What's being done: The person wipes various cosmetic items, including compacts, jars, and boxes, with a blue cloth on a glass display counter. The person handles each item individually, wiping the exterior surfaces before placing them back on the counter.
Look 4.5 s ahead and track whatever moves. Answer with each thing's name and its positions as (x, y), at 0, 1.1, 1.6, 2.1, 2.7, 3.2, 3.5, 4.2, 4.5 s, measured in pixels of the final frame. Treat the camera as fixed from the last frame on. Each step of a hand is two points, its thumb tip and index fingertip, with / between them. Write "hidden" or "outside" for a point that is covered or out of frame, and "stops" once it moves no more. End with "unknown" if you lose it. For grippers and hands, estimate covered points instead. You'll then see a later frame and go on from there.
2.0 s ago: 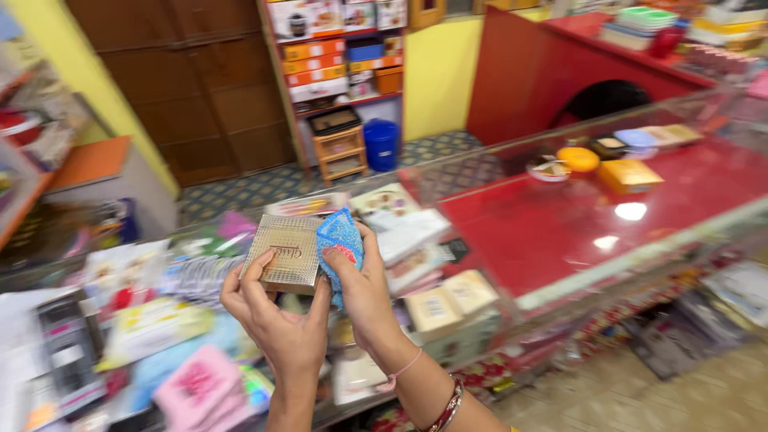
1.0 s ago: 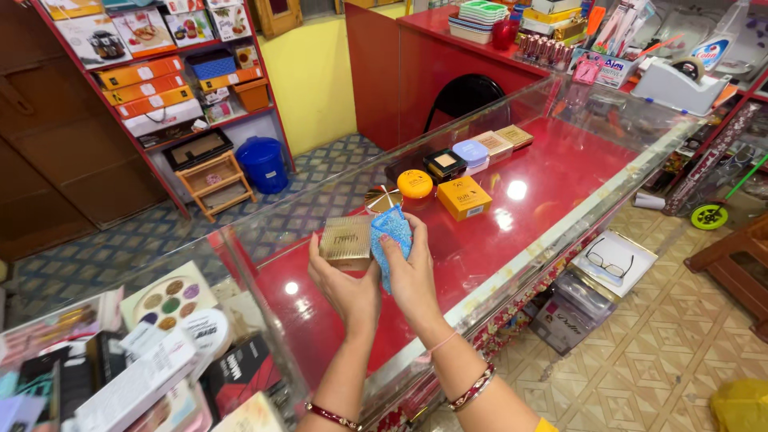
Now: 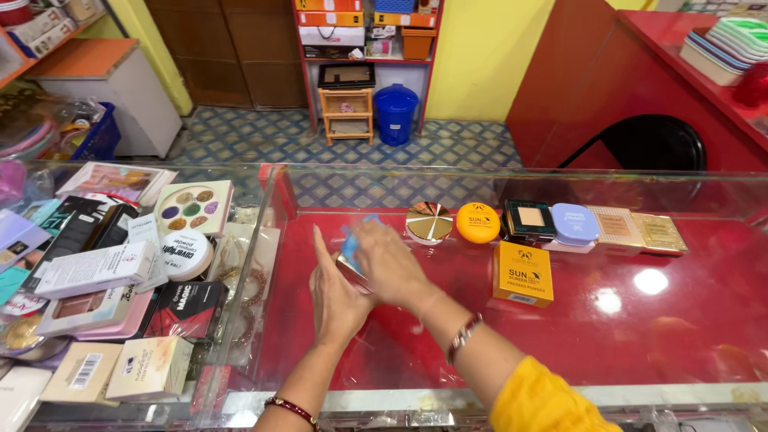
gold square cosmetic box: (352, 264) (354, 256) (348, 262) (364, 257) (403, 259) (378, 262) (363, 265) (362, 265) (367, 260)
blue cloth: (358, 241) (363, 217) (350, 231) (387, 227) (366, 243) (366, 240) (378, 233) (379, 226) (398, 230)
left hand: (381, 286)/(314, 225) (370, 270)/(352, 243) (369, 271)/(359, 254) (369, 272)/(364, 243) (384, 275)/(328, 218) (380, 271)/(329, 219) (387, 288)/(340, 223) (375, 281)/(370, 259) (382, 280)/(370, 258)
right hand: (360, 254)/(355, 226) (365, 226)/(371, 205) (352, 239)/(357, 223) (388, 224)/(393, 216) (355, 270)/(356, 245) (358, 266)/(366, 234) (377, 243)/(391, 222) (379, 232)/(386, 217) (394, 223)/(395, 217)

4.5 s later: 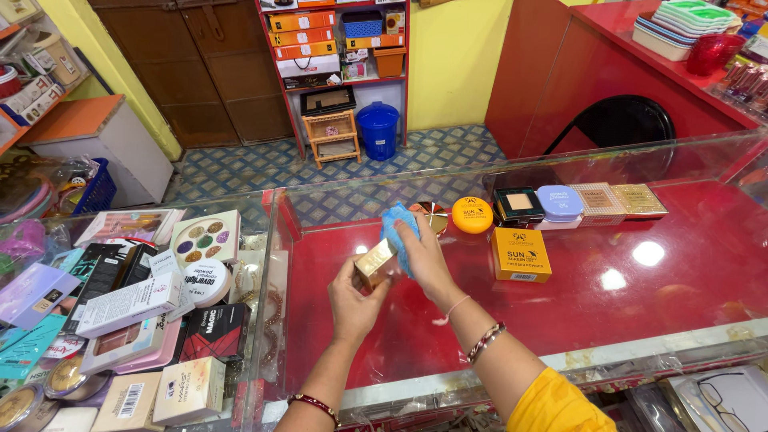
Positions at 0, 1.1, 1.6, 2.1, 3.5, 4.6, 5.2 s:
gold square cosmetic box: (374, 262) (367, 269) (336, 253) (337, 254) hidden (384, 235) (384, 235)
blue cloth: (400, 229) (380, 229) (379, 267) (376, 264) (370, 245) (278, 258) outside
left hand: (391, 278)/(377, 260) (384, 275)/(371, 266) (313, 260)/(316, 256) (313, 264)/(320, 256) (341, 257)/(336, 237) (275, 265)/(267, 245) outside
right hand: (395, 223)/(395, 219) (380, 235)/(385, 223) (378, 274)/(388, 261) (372, 268)/(384, 254) (383, 257)/(372, 240) (283, 269)/(266, 238) outside

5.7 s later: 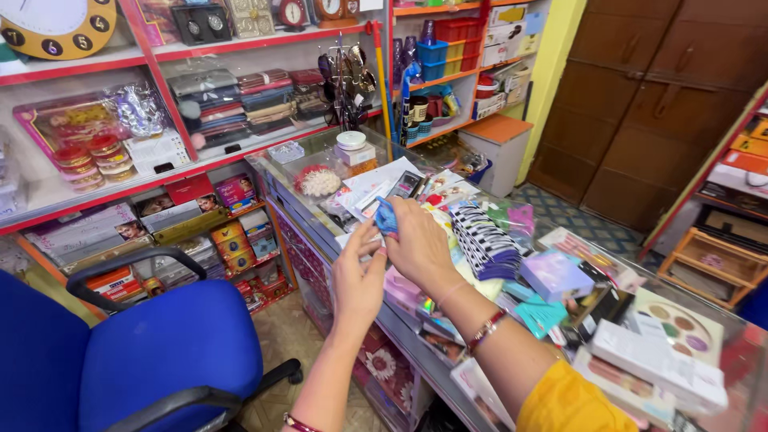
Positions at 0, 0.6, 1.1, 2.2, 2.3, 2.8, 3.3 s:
blue cloth: (385, 216) (366, 162) (349, 140) (398, 152) (413, 158) (624, 357) outside
round white cosmetic jar: (350, 142) (350, 142) (332, 135) (376, 141) (393, 155) (585, 324) outside
left hand: (380, 254)/(368, 220) (343, 178)/(316, 145) (341, 145)/(318, 117) (384, 150)/(362, 109) (397, 163)/(381, 119) (596, 362)/(596, 276) outside
right hand: (392, 235)/(392, 200) (369, 176)/(370, 157) (345, 150)/(353, 138) (391, 142)/(404, 142) (403, 148)/(417, 148) (597, 336)/(626, 330) outside

